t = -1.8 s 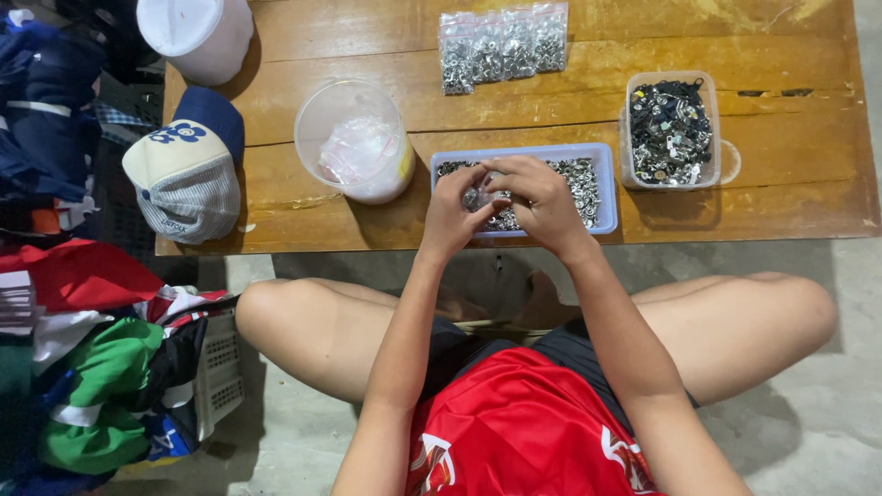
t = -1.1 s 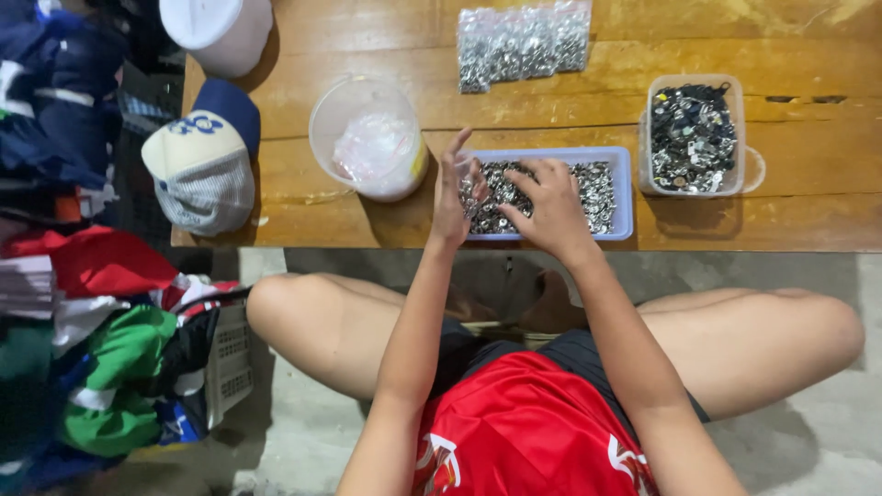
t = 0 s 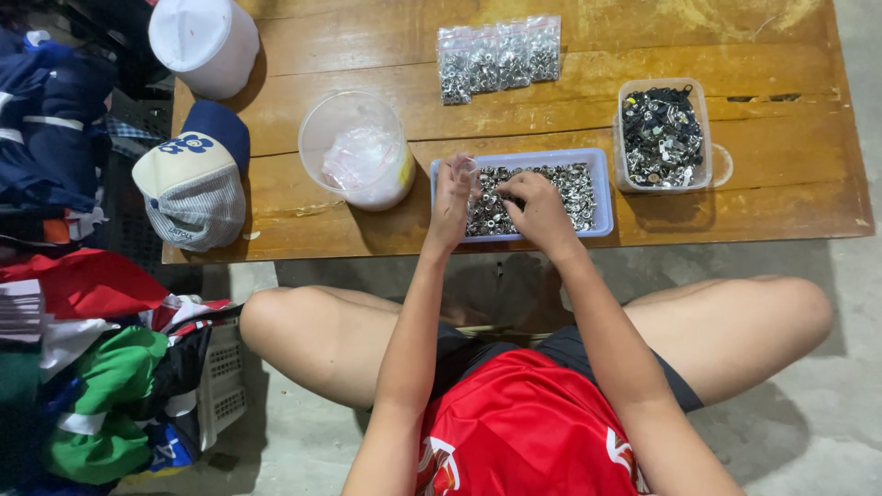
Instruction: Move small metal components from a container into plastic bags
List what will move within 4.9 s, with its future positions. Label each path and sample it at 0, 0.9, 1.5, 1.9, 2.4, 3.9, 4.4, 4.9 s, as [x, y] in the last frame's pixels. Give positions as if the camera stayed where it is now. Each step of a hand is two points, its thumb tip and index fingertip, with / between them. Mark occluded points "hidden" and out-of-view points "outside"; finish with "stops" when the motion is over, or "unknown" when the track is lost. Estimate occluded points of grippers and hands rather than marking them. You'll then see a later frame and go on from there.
small clear zip bag of metal parts: [466, 179] [493, 184] [496, 186] [494, 191] [490, 195] [477, 183] [491, 192] [491, 192]
left hand: [463, 173]/[473, 158] [512, 195]/[494, 166] [515, 201]/[497, 167] [516, 204]/[498, 168] [513, 206]/[498, 171] [494, 188]/[484, 147] [511, 202]/[500, 160] [511, 202]/[499, 161]
right hand: [504, 203]/[498, 192] [518, 175]/[512, 172] [527, 167]/[524, 159] [510, 176]/[503, 165] [502, 185]/[495, 172] [512, 185]/[508, 175] [504, 181]/[495, 169] [499, 175]/[488, 165]

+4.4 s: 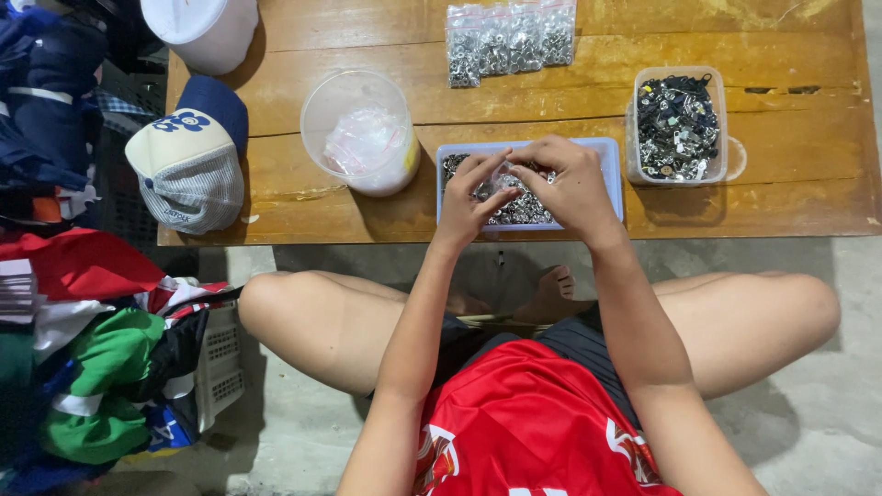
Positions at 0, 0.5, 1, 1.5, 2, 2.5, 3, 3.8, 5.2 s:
small clear zip bag of metal parts: [500, 180] [501, 180] [479, 168] [499, 176] [497, 171] [502, 165] [518, 149] [508, 62] [496, 68]
left hand: [521, 192]/[510, 147] [520, 192]/[510, 148] [498, 170]/[482, 133] [519, 192]/[500, 149] [518, 187]/[499, 143] [489, 144]/[511, 125] [521, 169]/[516, 162] [509, 153]/[506, 140] [495, 215]/[498, 206]
right hand: [515, 169]/[506, 157] [510, 162]/[499, 152] [528, 168]/[523, 151] [520, 174]/[516, 168] [513, 173]/[506, 156] [504, 192]/[503, 176] [526, 181]/[517, 148] [509, 77]/[513, 64] [579, 156]/[571, 159]

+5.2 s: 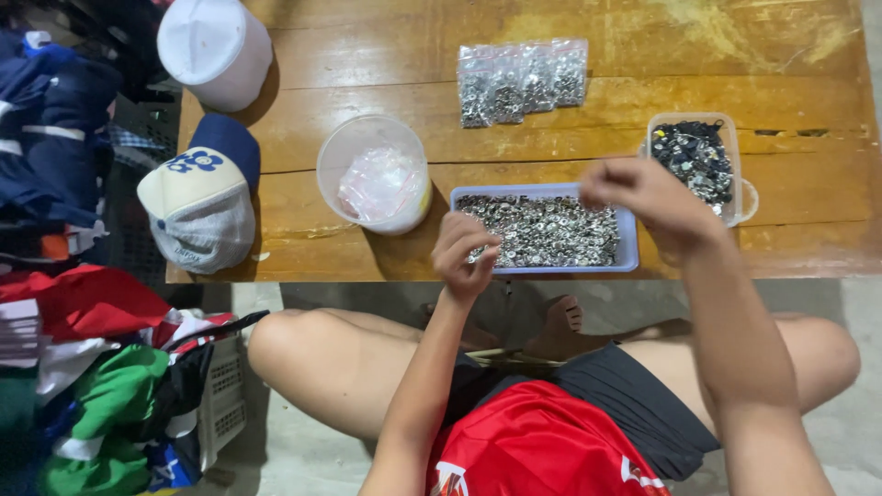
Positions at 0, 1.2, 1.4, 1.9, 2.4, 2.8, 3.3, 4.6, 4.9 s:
left hand: [501, 255]/[503, 243] [416, 261]/[421, 272] [416, 261]/[421, 271] [411, 259]/[420, 269] [410, 261]/[419, 271] [417, 262]/[419, 271] [403, 195]/[406, 183] [368, 123]/[370, 124] [391, 116]/[390, 123]
right hand: [585, 194]/[576, 196] [613, 258]/[606, 263] [615, 256]/[611, 266] [618, 251]/[608, 263] [616, 252]/[606, 264] [607, 257]/[602, 266] [668, 219]/[648, 202] [538, 158]/[538, 152] [548, 157]/[548, 147]

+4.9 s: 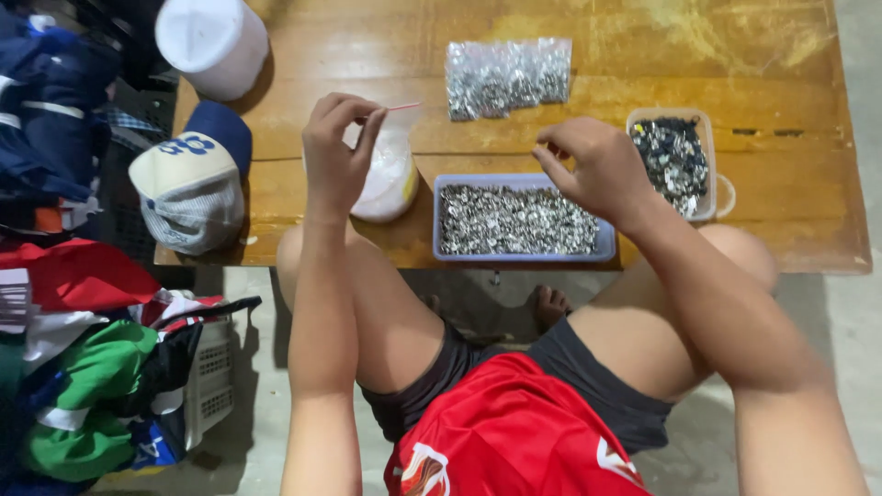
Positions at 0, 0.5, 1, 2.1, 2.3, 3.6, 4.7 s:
small clear zip bag with red seal: [387, 135] [518, 183] [525, 179] [540, 191] [540, 192] [542, 210] [528, 199]
left hand: [384, 107]/[382, 113] [519, 180]/[504, 193] [526, 188]/[513, 203] [534, 194]/[533, 194] [526, 189]/[525, 193] [546, 220]/[557, 190] [549, 202]/[544, 179]
right hand: [534, 151]/[534, 141] [533, 175]/[521, 187] [543, 178]/[535, 196] [539, 200]/[547, 202] [542, 204]/[546, 203] [537, 221]/[541, 208] [560, 187]/[563, 174]

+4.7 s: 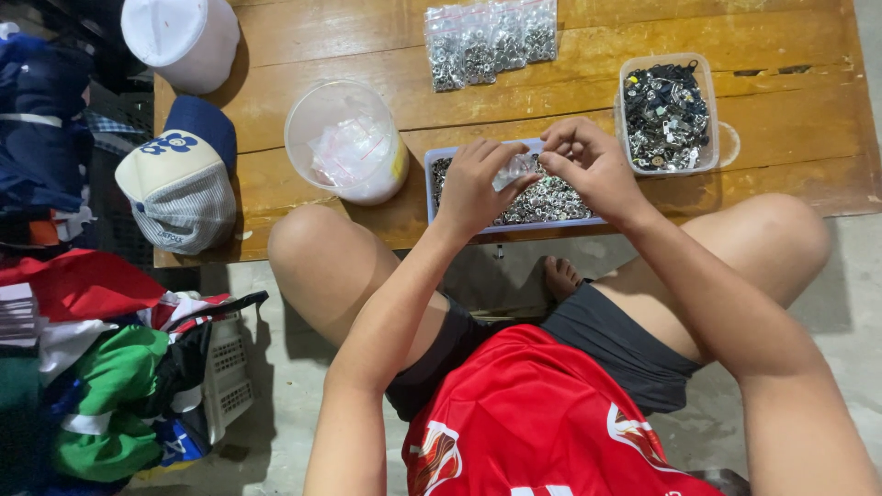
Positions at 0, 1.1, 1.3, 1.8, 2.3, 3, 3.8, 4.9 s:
small clear zip bag with red seal: [514, 171] [520, 171] [514, 176] [508, 175] [504, 186] [507, 186] [511, 184] [505, 191]
left hand: [536, 173]/[528, 148] [537, 181]/[533, 127] [536, 185]/[528, 134] [526, 186]/[527, 143] [520, 185]/[512, 184] [518, 202]/[514, 155] [523, 212]/[518, 152] [518, 202]/[520, 163]
right hand: [546, 156]/[548, 142] [533, 162]/[527, 167] [527, 167]/[529, 177] [518, 180]/[519, 186] [512, 190]/[516, 195] [525, 181]/[518, 185] [519, 185]/[525, 176] [508, 200]/[514, 196]

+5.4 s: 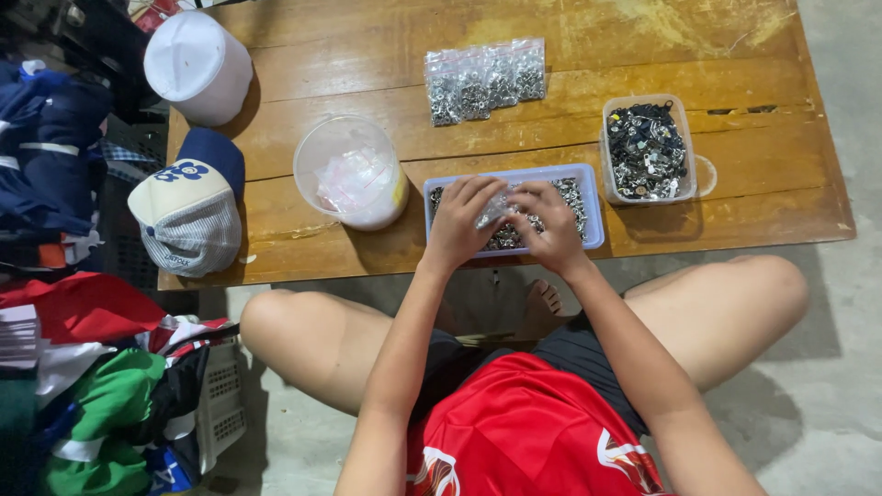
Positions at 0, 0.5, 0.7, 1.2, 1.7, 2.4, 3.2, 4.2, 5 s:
small clear zip bag with red seal: [495, 209] [432, 195] [434, 196] [440, 192] [474, 208] [481, 211] [482, 211] [496, 206] [486, 214]
left hand: [508, 214]/[506, 183] [414, 180]/[414, 160] [417, 182]/[415, 161] [448, 187]/[432, 159] [495, 213]/[478, 177] [499, 218]/[484, 182] [502, 219]/[487, 183] [516, 211]/[503, 174] [509, 217]/[492, 180]
right hand: [509, 212]/[506, 203] [493, 218]/[492, 200] [464, 224]/[455, 206] [502, 221]/[500, 211] [523, 202]/[516, 199] [522, 213]/[513, 203] [526, 203]/[518, 196] [514, 196]/[507, 191] [500, 202]/[492, 199]

